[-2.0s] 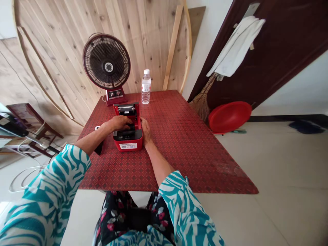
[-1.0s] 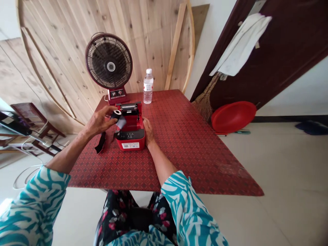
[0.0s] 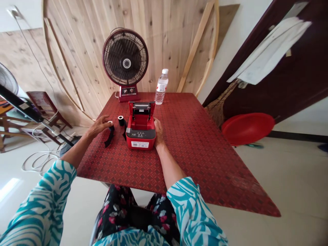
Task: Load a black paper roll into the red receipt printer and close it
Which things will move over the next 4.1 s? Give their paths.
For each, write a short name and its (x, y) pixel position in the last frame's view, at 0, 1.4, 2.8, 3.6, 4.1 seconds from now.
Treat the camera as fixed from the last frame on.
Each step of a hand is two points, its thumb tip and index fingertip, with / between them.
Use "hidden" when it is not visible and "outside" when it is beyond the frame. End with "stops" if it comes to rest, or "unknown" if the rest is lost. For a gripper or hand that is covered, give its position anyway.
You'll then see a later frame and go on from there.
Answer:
black paper roll: (111, 126) (142, 126) hidden hidden hidden
left hand: (113, 125)/(111, 117) (140, 127)/(143, 129) (124, 121)/(133, 122) (128, 123)/(133, 121) (125, 123)/(123, 122)

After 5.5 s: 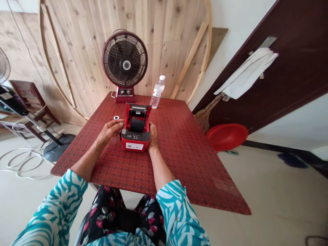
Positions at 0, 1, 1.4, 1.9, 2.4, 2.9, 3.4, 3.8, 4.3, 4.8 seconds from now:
black paper roll: (116, 119) (116, 119) (116, 119) (116, 119) (117, 120) (116, 112) (141, 124) (137, 124) (138, 129) (136, 126)
black paper roll: (137, 124) (137, 125) (129, 114) (109, 127) stops
left hand: (125, 125)/(126, 122) (135, 126)/(138, 123) (125, 119)/(127, 112) (111, 130)/(107, 124) (117, 123)/(116, 118) (119, 115)/(118, 105) (139, 126)/(142, 122) (135, 127)/(139, 124) (138, 124)/(138, 125) (134, 138)/(136, 134)

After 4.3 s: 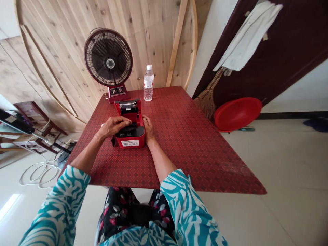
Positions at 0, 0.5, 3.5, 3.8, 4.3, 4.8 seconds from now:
left hand: (129, 122)/(131, 122) (127, 137)/(129, 132) (118, 132)/(120, 122) (118, 131)/(120, 123) (129, 123)/(133, 122) (130, 126)/(133, 123)
right hand: (144, 118)/(141, 116) (146, 108)/(141, 106) unknown

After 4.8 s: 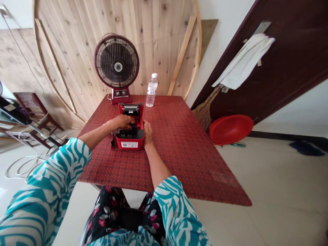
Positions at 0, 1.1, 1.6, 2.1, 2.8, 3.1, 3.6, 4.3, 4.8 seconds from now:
black paper roll: (130, 126) (103, 137) stops
black paper roll: (106, 128) (106, 128) (106, 128) (105, 126) (133, 120) (131, 119) (121, 107) (130, 125) (130, 125)
left hand: (130, 128)/(133, 125) (106, 139)/(102, 135) (101, 129)/(99, 124) (108, 128)/(107, 128) (131, 122)/(135, 116) (131, 121)/(134, 114) (122, 110)/(121, 103) (130, 127)/(134, 126) (120, 112)/(120, 111)

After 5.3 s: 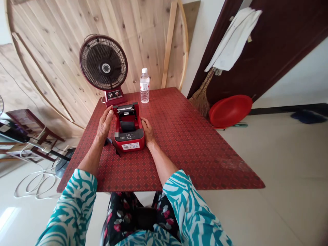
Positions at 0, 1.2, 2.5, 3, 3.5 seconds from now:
left hand: (110, 113)/(113, 105) (114, 135)/(119, 128) (126, 147)/(121, 131) (112, 137)/(117, 130) (118, 135)/(118, 129)

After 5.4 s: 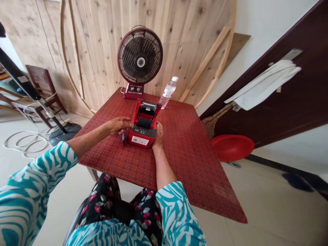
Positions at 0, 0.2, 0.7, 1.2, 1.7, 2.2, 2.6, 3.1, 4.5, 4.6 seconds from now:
black paper roll: (114, 127) (114, 127) (114, 127) (114, 127) (114, 127) (114, 127) (114, 127) (113, 127) (142, 121) (141, 122)
black paper roll: (144, 122) (144, 122) (143, 122) (143, 122) (147, 115) (120, 113) stops
left hand: (134, 126)/(132, 121) (133, 124)/(133, 121) (141, 122)/(146, 124) (138, 122)/(145, 123) (143, 120)/(150, 114) (121, 117)/(119, 108) (123, 119)/(122, 113) (115, 133)/(115, 123) (141, 125)/(146, 122) (140, 125)/(144, 124)

